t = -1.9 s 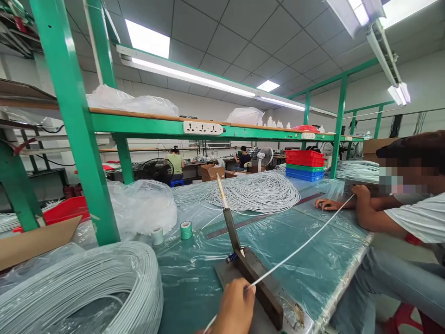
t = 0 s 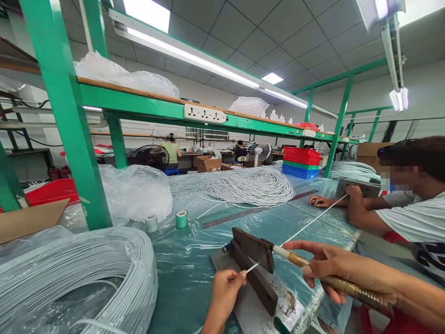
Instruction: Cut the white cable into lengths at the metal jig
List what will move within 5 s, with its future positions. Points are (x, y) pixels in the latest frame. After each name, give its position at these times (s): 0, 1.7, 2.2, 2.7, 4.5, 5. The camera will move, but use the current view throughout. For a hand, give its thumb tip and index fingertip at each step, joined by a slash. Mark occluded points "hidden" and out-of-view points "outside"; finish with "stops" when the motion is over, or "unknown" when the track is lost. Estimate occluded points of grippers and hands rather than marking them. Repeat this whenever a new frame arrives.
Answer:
white cable: (292, 238) (235, 259) (220, 252) (203, 243) (271, 226) hidden
metal cutter lever with long handle: (277, 250) hidden (228, 195) (224, 200) stops
left hand: (247, 269)/(245, 287) (233, 265)/(237, 280) unknown

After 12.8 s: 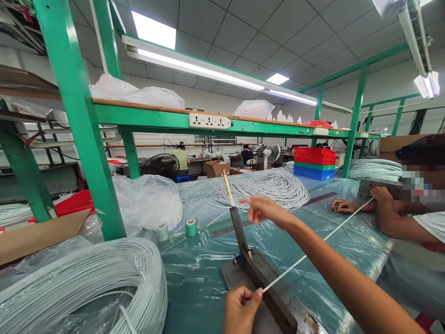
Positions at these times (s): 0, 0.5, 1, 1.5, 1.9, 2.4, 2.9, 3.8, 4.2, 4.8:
white cable: (296, 263) (278, 271) (298, 256) (306, 251) (308, 253) (307, 253) (309, 253) (266, 286) (251, 269) (244, 271)
metal cutter lever with long handle: (233, 209) (232, 207) (260, 214) (295, 270) (296, 270) (296, 271) (296, 271) (301, 284) (266, 240) (236, 201)
left hand: (260, 285)/(252, 305) (259, 281)/(249, 301) (259, 284)/(250, 300) (260, 283)/(251, 300) (259, 288)/(258, 303) (259, 287)/(257, 301) (263, 282)/(254, 298) (264, 282)/(256, 296) (251, 275)/(248, 292) (246, 277)/(248, 289)
right hand: (246, 203)/(240, 208) (230, 176)/(224, 191) (274, 181)/(263, 200) (321, 285)/(319, 278) (322, 288)/(308, 264) (319, 299)/(332, 308) (323, 306)/(328, 311) (337, 331)/(316, 295) unknown

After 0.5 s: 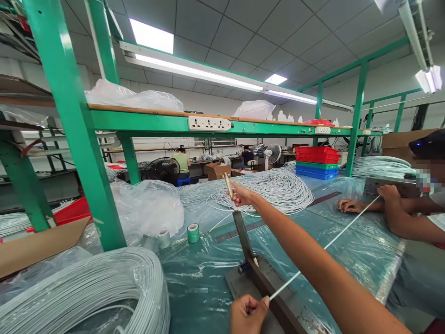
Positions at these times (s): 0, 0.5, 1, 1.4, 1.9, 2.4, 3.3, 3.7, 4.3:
white cable: (289, 282) (309, 266) (318, 260) (321, 262) (320, 262) (322, 261) (276, 299) (258, 281) (252, 283)
metal cutter lever with long handle: (236, 212) (267, 221) (309, 285) (310, 284) (311, 286) (311, 287) (316, 300) (275, 249) (240, 207)
left hand: (268, 294)/(258, 316) (268, 297)/(259, 316) (270, 296)/(260, 316) (269, 302)/(268, 319) (268, 300)/(267, 317) (273, 295)/(264, 313) (274, 295)/(265, 311) (260, 288)/(257, 306) (255, 291)/(257, 303)
right hand: (232, 180)/(227, 195) (280, 184)/(269, 205) (341, 304)/(336, 293) (343, 308)/(322, 275) (340, 321)/(356, 330) (346, 328)/(350, 333) outside/(333, 310) unknown

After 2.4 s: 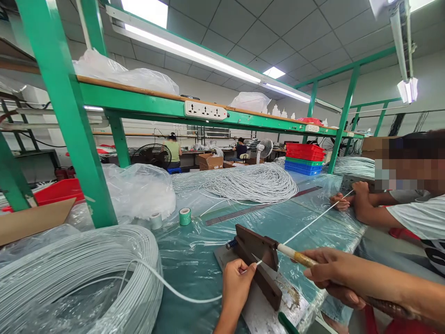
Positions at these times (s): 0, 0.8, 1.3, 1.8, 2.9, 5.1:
white cable: (296, 236) (256, 265) (243, 251) (237, 253) (246, 222) (271, 236)
metal cutter lever with long handle: (284, 249) (287, 260) (258, 224) (231, 190) (232, 195) (232, 195)
left hand: (254, 262)/(245, 276) (254, 262)/(246, 274) (243, 256)/(240, 271) (239, 257)/(240, 268) (253, 208)/(244, 200) unknown
right hand: (305, 275)/(308, 280) (315, 295)/(299, 270) unknown

